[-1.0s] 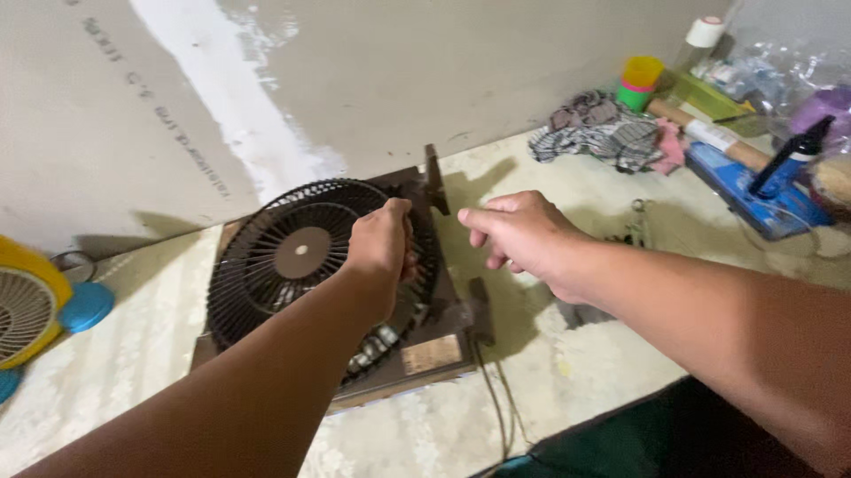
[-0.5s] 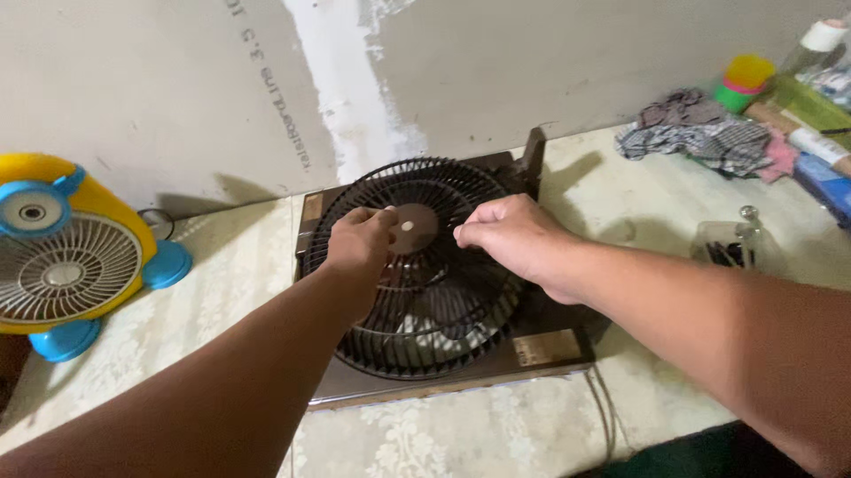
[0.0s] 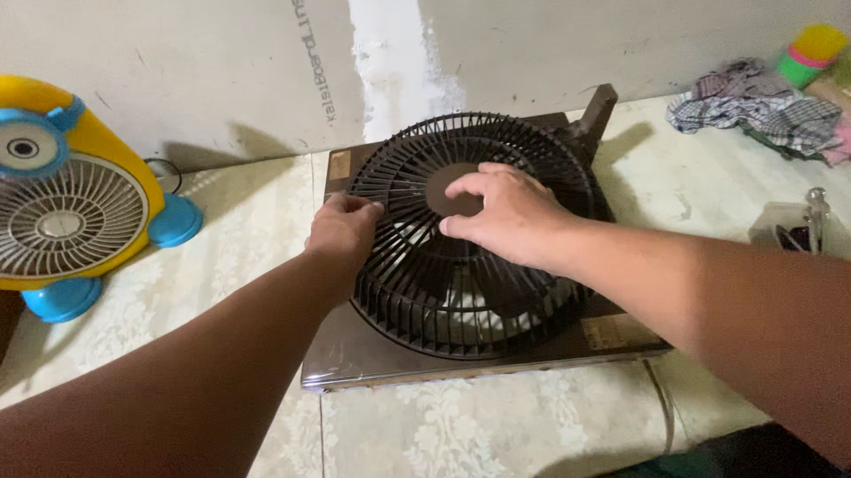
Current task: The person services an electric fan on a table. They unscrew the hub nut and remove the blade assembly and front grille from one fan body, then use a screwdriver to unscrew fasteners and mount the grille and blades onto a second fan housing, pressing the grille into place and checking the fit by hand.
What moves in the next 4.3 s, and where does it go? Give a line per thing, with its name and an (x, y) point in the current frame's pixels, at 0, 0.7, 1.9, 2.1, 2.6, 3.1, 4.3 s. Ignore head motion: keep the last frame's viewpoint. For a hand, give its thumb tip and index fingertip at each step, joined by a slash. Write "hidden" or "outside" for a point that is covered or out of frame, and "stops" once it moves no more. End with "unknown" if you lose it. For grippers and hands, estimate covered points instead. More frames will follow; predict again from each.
brown box fan with purple cartoon-print front: (472, 252) (473, 243) (494, 247) (502, 234) (554, 208) (645, 188) (787, 152)
left hand: (378, 206)/(369, 212) (350, 244)/(314, 261) (357, 260)/(323, 288) (364, 242)/(370, 272) (435, 161)/(432, 194) (523, 96)/(491, 144) (565, 89)/outside
right hand: (443, 229)/(451, 191) (434, 272)/(461, 183) (471, 265)/(494, 178) (490, 247)/(494, 187) (541, 184)/(544, 126) (536, 141)/(551, 87) (686, 119)/(767, 35)

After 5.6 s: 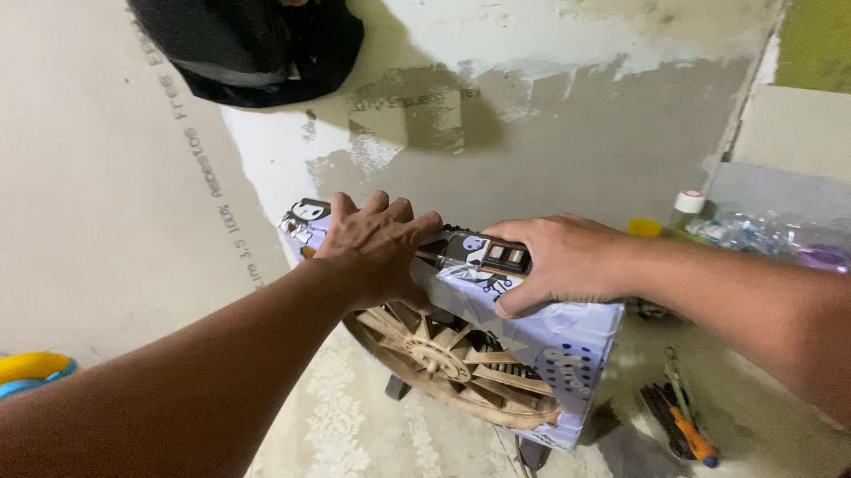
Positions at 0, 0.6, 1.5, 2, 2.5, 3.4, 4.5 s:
brown box fan with purple cartoon-print front: (452, 332) (415, 329) (421, 319) (418, 319) (418, 320) (424, 313) (424, 313)
left hand: (424, 325)/(437, 234) (415, 316)/(408, 230) (386, 251)/(344, 229) (390, 252)/(337, 234) (375, 262)/(325, 213) (316, 297)/(321, 304) (235, 314)/(281, 325)
right hand: (496, 317)/(484, 247) (479, 286)/(461, 218) (461, 265)/(479, 209) (460, 256)/(470, 205) (449, 249)/(460, 189) (497, 281)/(485, 275) (531, 294)/(526, 298)

